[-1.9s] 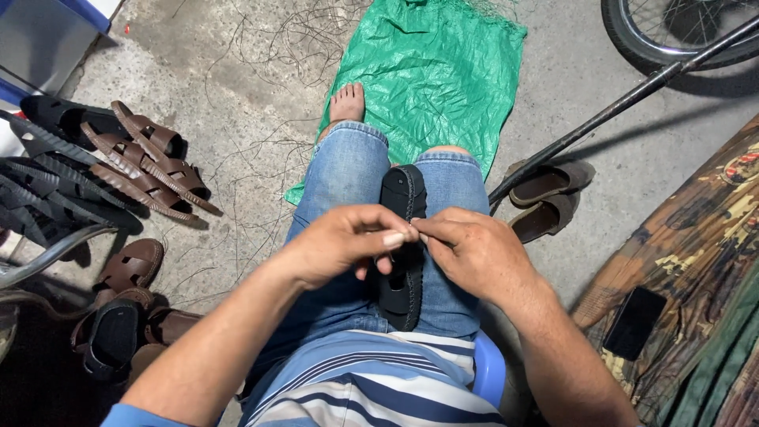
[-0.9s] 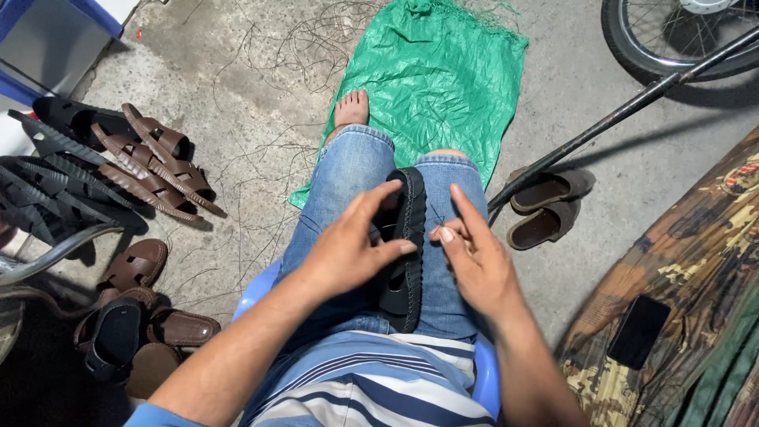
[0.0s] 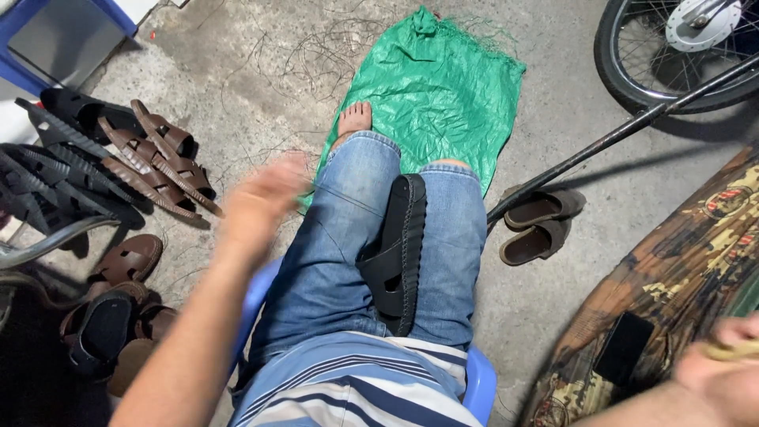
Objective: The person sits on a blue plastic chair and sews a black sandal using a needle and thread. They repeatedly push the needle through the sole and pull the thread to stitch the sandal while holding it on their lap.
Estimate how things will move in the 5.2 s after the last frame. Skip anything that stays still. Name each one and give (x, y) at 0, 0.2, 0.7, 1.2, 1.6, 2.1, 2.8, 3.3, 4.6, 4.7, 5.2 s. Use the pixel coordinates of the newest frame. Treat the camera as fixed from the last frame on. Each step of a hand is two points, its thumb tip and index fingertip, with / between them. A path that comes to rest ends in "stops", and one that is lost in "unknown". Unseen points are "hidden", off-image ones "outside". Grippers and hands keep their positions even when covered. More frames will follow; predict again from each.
black slide sandal: (398, 255) (398, 255) (403, 262) (383, 281) (369, 264) (370, 267) (375, 265) (372, 265) (376, 264) (374, 264) (381, 262)
wooden-handled sewing awl: (729, 350) (640, 314) (542, 282) (460, 296) (425, 248) (418, 243) (417, 242) (412, 238) (419, 239) (417, 239) (426, 247)
left hand: (305, 191)/(308, 179) (127, 167)/(71, 147) (411, 251)/(403, 203) (389, 267)/(396, 235) (362, 252)/(367, 240) (373, 258)/(375, 245) (379, 254)/(379, 242) (376, 255)/(377, 244) (382, 253)/(380, 243) (377, 255)/(379, 242) (348, 244)/(352, 237)
right hand: outside (686, 287)/(719, 268) (535, 286)/(542, 260) (442, 299)/(431, 275) (414, 249)/(404, 239) (411, 244)/(400, 237) (403, 242)/(392, 234) (397, 238)/(389, 232) (397, 237)/(412, 230) (395, 239)/(407, 230) (414, 252)/(413, 237)

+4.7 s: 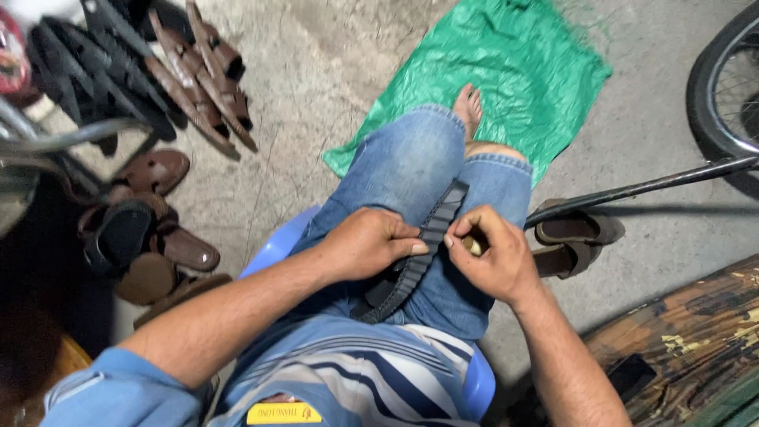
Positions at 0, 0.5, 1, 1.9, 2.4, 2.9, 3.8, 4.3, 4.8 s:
black slide sandal: (416, 256) (429, 259) (435, 258) (438, 256) (429, 257) (428, 255) (432, 253) (432, 256) (436, 245)
wooden-handled sewing awl: (471, 244) (480, 255) (479, 248) (481, 254) (486, 253) (477, 248) (477, 252) (481, 255) (481, 249)
left hand: (423, 249)/(426, 234) (401, 232)/(404, 224) (426, 246)/(433, 240) (431, 243)/(434, 239) (424, 239)/(415, 219) (426, 240)/(419, 230) (411, 245)/(425, 225) (410, 246)/(429, 236) (407, 244)/(437, 234)
right hand: (447, 237)/(463, 232) (467, 258)/(468, 242) (465, 246)/(458, 248) (465, 249)/(463, 237) (463, 245)/(471, 231) (459, 248)/(467, 226) (460, 248)/(461, 229) (468, 257)/(465, 229) (476, 260)/(464, 231)

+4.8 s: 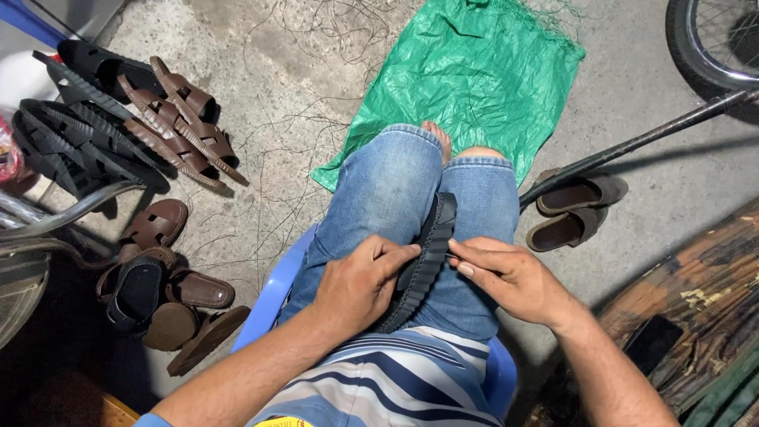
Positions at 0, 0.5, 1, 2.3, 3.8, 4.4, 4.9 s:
black slide sandal: (420, 262) (420, 259) (417, 259) (416, 276) (400, 273) (442, 252) (448, 177)
wooden-handled sewing awl: (465, 257) (467, 266) (499, 271) (498, 261) hidden (524, 314) (498, 272)
left hand: (392, 266)/(419, 252) (429, 287)/(419, 227) (424, 281)/(417, 222) (451, 257)/(451, 248) (424, 275)/(408, 209) (459, 306)/(490, 306) (419, 255)/(417, 213)
right hand: (462, 269)/(445, 243) (463, 277)/(444, 244) (497, 283)/(473, 245) (461, 254)/(492, 212) outside (555, 263)/(511, 258) (468, 265)/(511, 220)

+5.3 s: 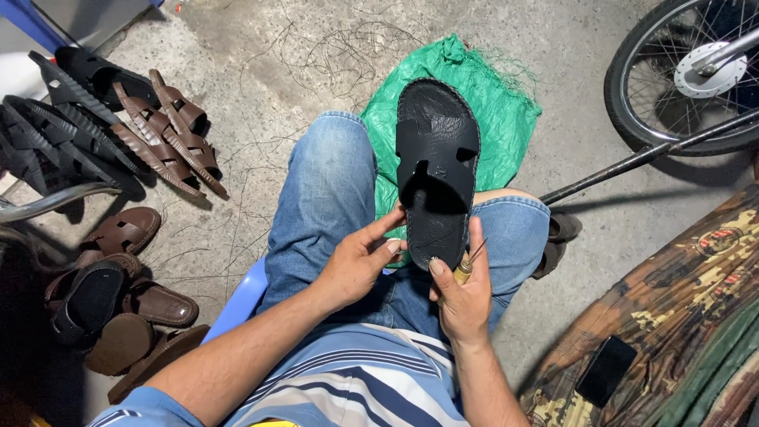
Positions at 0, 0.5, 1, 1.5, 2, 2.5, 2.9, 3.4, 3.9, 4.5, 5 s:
black slide sandal: (436, 173) (419, 198) (432, 226) (377, 108) (439, 124) (455, 109) (489, 108) (741, 44) (423, 262) (416, 243) (421, 243)
wooden-handled sewing awl: (464, 270) (450, 284) (475, 279) (424, 316) (505, 239) (501, 234) (562, 191) outside (470, 205) (492, 206) (470, 227)
black sewing thread: hidden hidden hidden hidden hidden hidden hidden (396, 93) (426, 137) (455, 179) (454, 189)
left hand: (397, 242)/(400, 207) (407, 245)/(411, 228) (413, 269)/(424, 248) (400, 168)/(396, 139) (442, 201)/(428, 166) (452, 232)/(442, 209) (367, 232)/(381, 239) unknown
right hand: (434, 262)/(479, 223) (423, 286)/(451, 245) (463, 271)/(467, 238) (402, 315)/(397, 305) (474, 224)/(485, 210) (476, 214)/(487, 208) (536, 172)/(549, 166) outside (449, 204)/(453, 203) (480, 212)/(463, 188) (470, 236)/(455, 222)

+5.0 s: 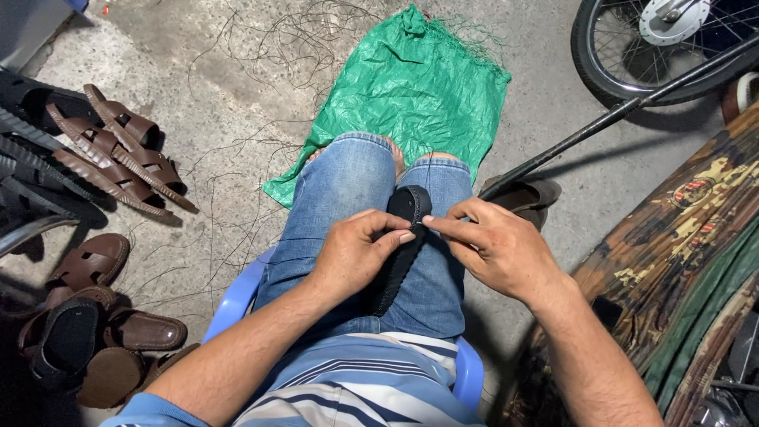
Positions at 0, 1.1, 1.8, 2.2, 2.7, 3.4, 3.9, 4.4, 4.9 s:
wooden-handled sewing awl: (446, 229) (460, 231) (449, 226) (482, 236) (465, 234) (700, 231) (478, 272) (650, 252) (464, 224)
black sewing thread: (425, 190) (429, 186) (422, 217) (440, 220) (423, 221) (418, 213) (418, 218) (432, 220) (417, 226)
left hand: (408, 233)/(410, 224) (433, 233)/(433, 224) (414, 223)/(420, 206) (416, 220)/(436, 205) (388, 237)/(399, 194) (373, 222)/(370, 231) (368, 235)/(376, 225) (364, 236)/(370, 230) (352, 231)/(375, 238)
right hand: (446, 238)/(430, 225) (455, 229)/(443, 218) (443, 237)/(433, 219) (489, 242)/(464, 216) (444, 224)/(446, 226) (728, 216)/(714, 216) (458, 286)/(446, 275) (637, 244)/(653, 230) (433, 226)/(430, 218)

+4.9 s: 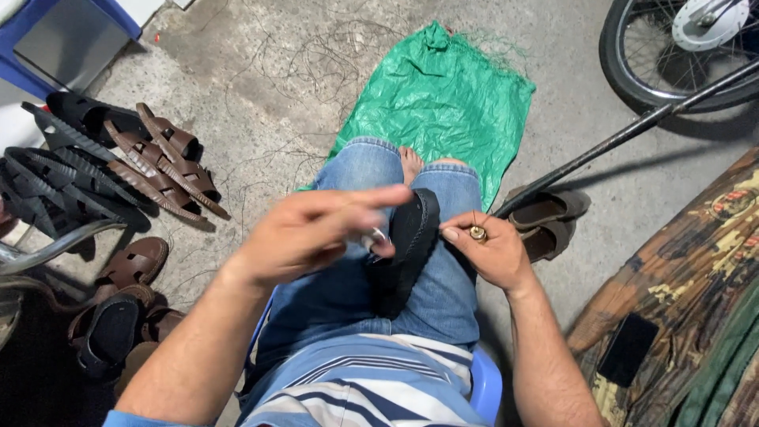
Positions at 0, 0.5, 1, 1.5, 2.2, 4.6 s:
wooden-handled sewing awl: (477, 232) (486, 239) (569, 252) (451, 229) (460, 228) (756, 220)
black sewing thread: (427, 231) (437, 239) (437, 233) (423, 224) (434, 227) (451, 227)
left hand: (361, 231)/(382, 238) (412, 246)/(421, 211) (191, 152)/(158, 145) (415, 238)/(413, 227) (430, 233)/(434, 224) (392, 204)/(397, 209)
right hand: (447, 234)/(444, 226) (452, 243)/(452, 242) (548, 253)/(551, 254) (453, 237)/(435, 224) (467, 238)/(443, 224) outside

